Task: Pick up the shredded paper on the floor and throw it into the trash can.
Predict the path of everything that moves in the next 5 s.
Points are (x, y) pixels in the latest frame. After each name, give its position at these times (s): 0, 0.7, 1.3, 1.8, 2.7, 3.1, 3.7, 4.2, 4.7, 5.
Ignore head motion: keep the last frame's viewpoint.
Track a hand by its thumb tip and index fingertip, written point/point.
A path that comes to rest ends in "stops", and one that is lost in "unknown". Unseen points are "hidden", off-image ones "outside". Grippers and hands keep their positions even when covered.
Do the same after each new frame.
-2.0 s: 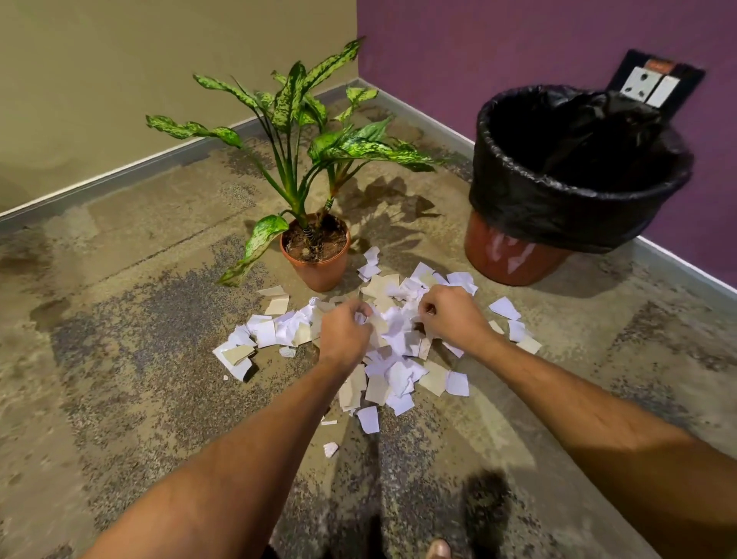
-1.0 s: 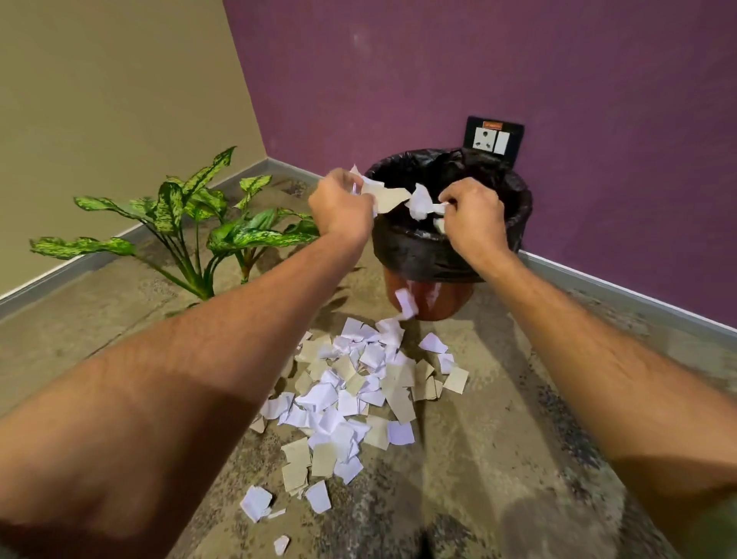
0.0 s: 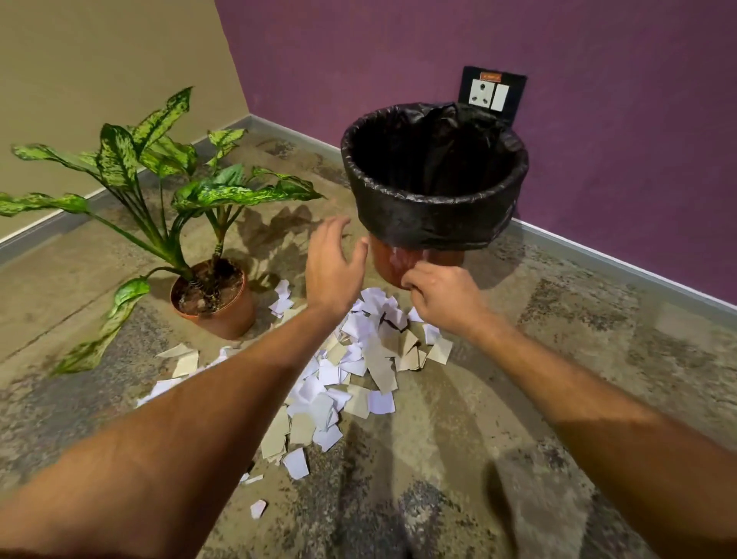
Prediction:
handful of torn paper scraps: hidden hidden (363, 370) (374, 279) (415, 186) hidden hidden hidden hidden hidden
handful of torn paper scraps: hidden hidden hidden hidden hidden hidden (335, 419) (326, 424) (311, 438) (321, 439)
left hand: (363, 239)/(351, 219) (324, 443)/(258, 418) (285, 440)/(289, 430) (287, 343)/(289, 340) (396, 149)/(397, 120) (373, 233)/(368, 208) (327, 451)/(259, 432) (289, 486)/(242, 449) (299, 453)/(295, 415) (305, 447)/(312, 436)
right hand: (415, 286)/(406, 282) (399, 394)/(381, 334) (383, 372)/(358, 362) (376, 286)/(358, 280) (438, 171)/(424, 112) (438, 191)/(419, 183) (413, 400)/(416, 345) (372, 440)/(345, 375) (332, 430)/(318, 421) (342, 417)/(334, 419)

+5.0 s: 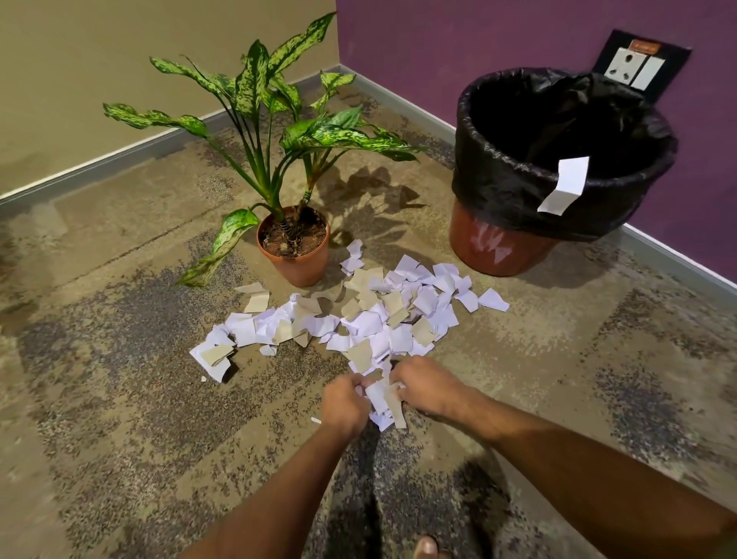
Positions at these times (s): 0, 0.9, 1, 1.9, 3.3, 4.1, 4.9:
handful of torn paper scraps: (382, 400) (445, 276) (461, 231) (534, 146) hidden hidden hidden
handful of torn paper scraps: hidden (441, 401) (441, 401) (441, 401) (416, 412) (373, 435) (397, 467)
left hand: (365, 403)/(373, 395) (441, 269)/(436, 259) (456, 231)/(450, 222) (577, 67)/(560, 74) (313, 444)/(332, 420) (330, 434)/(339, 429) (317, 437)/(325, 430)
right hand: (405, 384)/(395, 384) (469, 268)/(462, 262) (493, 225)/(489, 223) (576, 115)/(576, 98) (419, 391)/(407, 386) (363, 410)/(344, 403) (395, 443)/(392, 452)

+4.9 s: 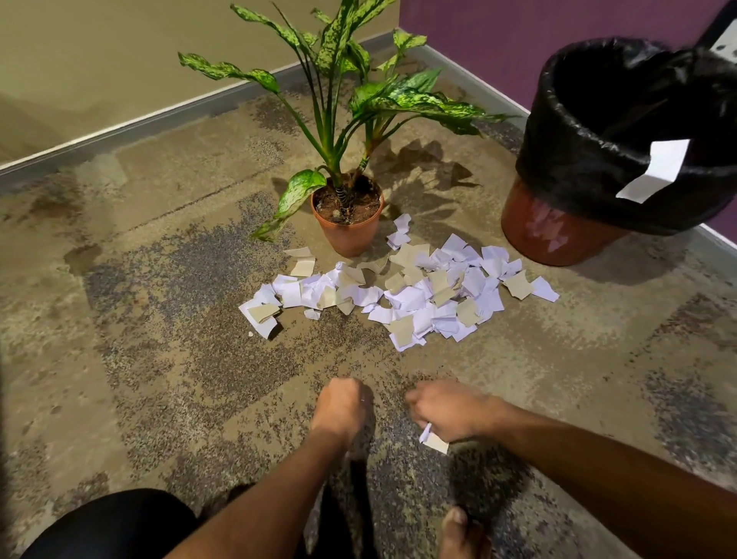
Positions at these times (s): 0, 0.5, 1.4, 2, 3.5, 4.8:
handful of torn paper scraps: (433, 439) (449, 459) (604, 151) hidden hidden hidden
handful of torn paper scraps: hidden hidden hidden hidden (380, 294) (388, 274)
left hand: (355, 402)/(363, 396) (365, 379)/(371, 383) (546, 168)/(558, 174) (637, 109)/(671, 67) (319, 332)/(298, 298) (365, 273)/(374, 271)
right hand: (432, 416)/(428, 424) (452, 441)/(447, 445) (627, 150)/(618, 142) (680, 129)/(704, 98) (438, 341)/(403, 282) (426, 275)/(415, 273)

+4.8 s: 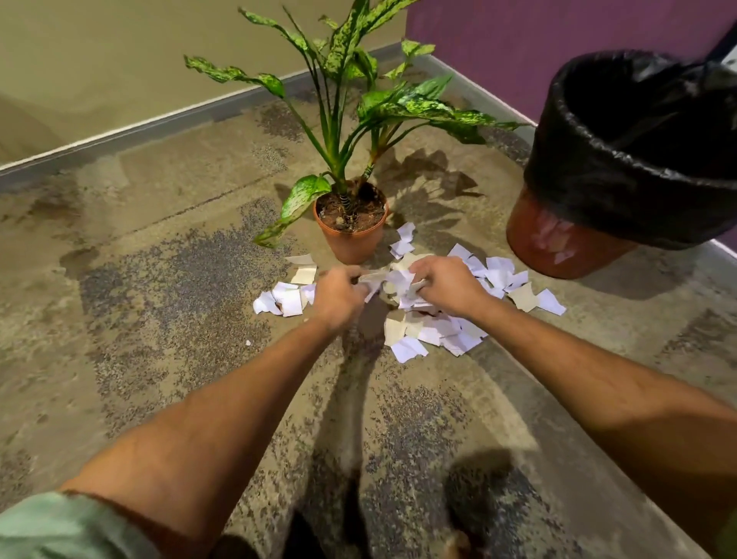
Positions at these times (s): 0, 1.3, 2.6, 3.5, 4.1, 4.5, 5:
handful of torn paper scraps: (286, 296) (286, 296) (301, 296) (317, 310) (328, 316) (381, 292) (572, 131)
left hand: (369, 282)/(377, 280) (580, 149)/(613, 97) (299, 313)/(269, 270) (299, 316)/(287, 299) (310, 319)/(310, 308) (363, 295)/(360, 289) (551, 143)/(544, 151)
right hand: (431, 285)/(420, 283) (670, 106)/(706, 54) (334, 315)/(313, 298) (326, 274)/(322, 278) (349, 313)/(349, 315) (407, 281)/(402, 287) (626, 116)/(608, 122)

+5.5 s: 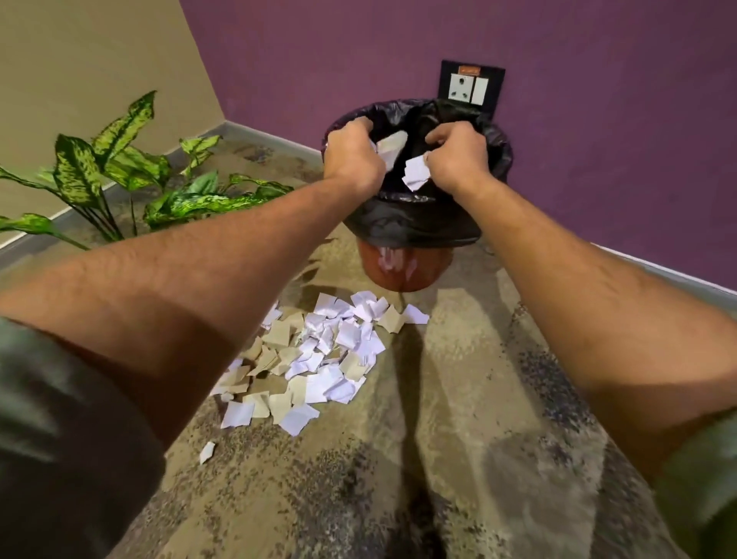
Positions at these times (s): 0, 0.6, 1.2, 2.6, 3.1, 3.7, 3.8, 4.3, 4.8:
handful of torn paper scraps: hidden hidden (292, 387) (308, 241) (350, 130) hidden hidden hidden hidden
left hand: (366, 161)/(371, 131) (325, 269)/(330, 234) (259, 431)/(214, 389) (315, 274)/(322, 275) (357, 178)/(368, 180) (352, 178)/(363, 170) (334, 205)/(348, 195) (300, 348)/(292, 320) (239, 412)/(240, 376)
right hand: (435, 153)/(429, 134) (345, 240)/(337, 234) (362, 405)/(318, 344) (327, 237)/(319, 238) (421, 161)/(406, 133) (386, 225)/(373, 222) (376, 243)/(366, 243) (366, 326)/(356, 303) (352, 386)/(326, 340)

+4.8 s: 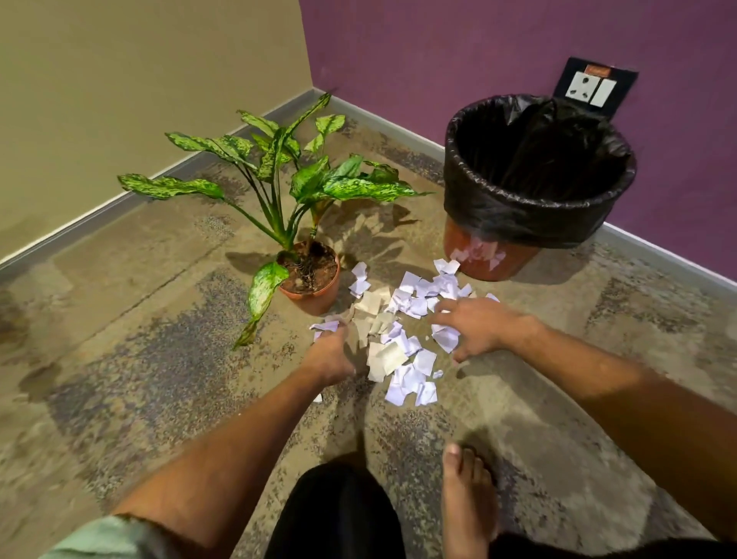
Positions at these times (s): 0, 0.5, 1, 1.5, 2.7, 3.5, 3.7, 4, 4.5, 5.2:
handful of torn paper scraps: (400, 363) (400, 363) (391, 356) (397, 356) (455, 239) (511, 171) hidden hidden hidden hidden
pile of torn paper scraps: (417, 300) (417, 300) (417, 300) (417, 300) (417, 300) (417, 300) (417, 300) (417, 300) (417, 300) (402, 314)
left hand: (351, 367)/(348, 336) (321, 377)/(320, 364) (386, 358)/(374, 331) (371, 361)/(377, 351) (423, 244)/(437, 240) (498, 135)/(504, 121) (507, 146)/(510, 130) (446, 257)/(447, 244) (370, 350)/(327, 316) (388, 345)/(375, 312)
right hand: (454, 360)/(428, 317) (436, 393)/(406, 348) (406, 384)/(387, 332) (419, 346)/(414, 341) (479, 236)/(472, 216) (539, 150)/(552, 105) (534, 150)/(536, 117) (466, 246)/(456, 238) (460, 310)/(482, 285) (416, 341)/(413, 300)

